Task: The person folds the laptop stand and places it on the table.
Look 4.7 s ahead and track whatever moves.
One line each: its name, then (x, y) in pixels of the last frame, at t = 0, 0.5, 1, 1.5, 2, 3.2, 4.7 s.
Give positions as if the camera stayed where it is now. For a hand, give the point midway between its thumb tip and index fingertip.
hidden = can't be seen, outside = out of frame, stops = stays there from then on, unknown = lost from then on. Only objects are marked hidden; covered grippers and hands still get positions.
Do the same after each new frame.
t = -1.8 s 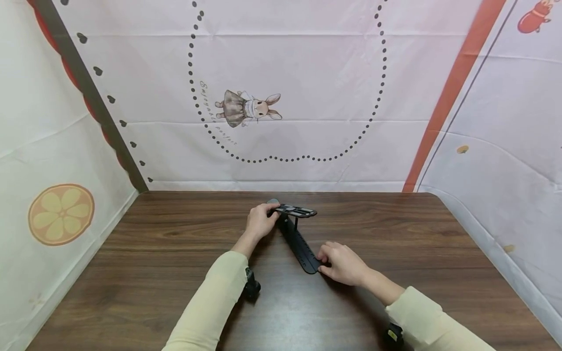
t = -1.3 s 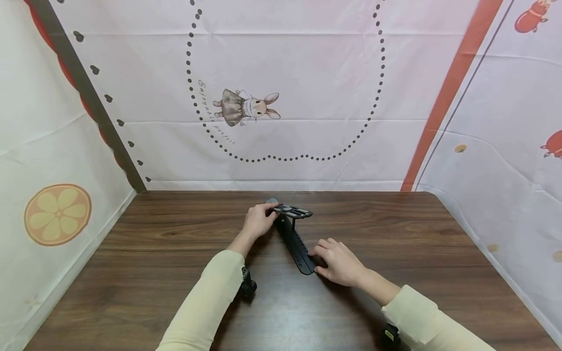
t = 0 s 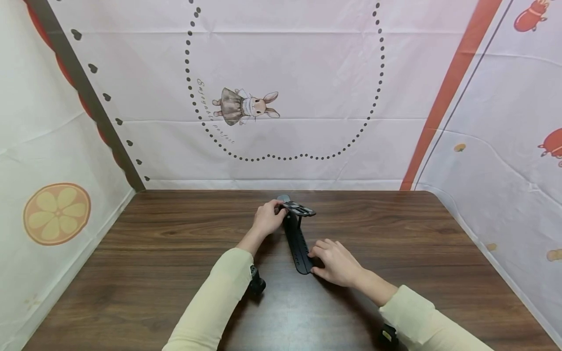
left hand: (282, 205) (283, 205) (281, 205) (279, 204) (278, 205) (255, 220) (280, 218)
right hand: (307, 266) (302, 265) (295, 266) (291, 266) (290, 266) (314, 241) (294, 222)

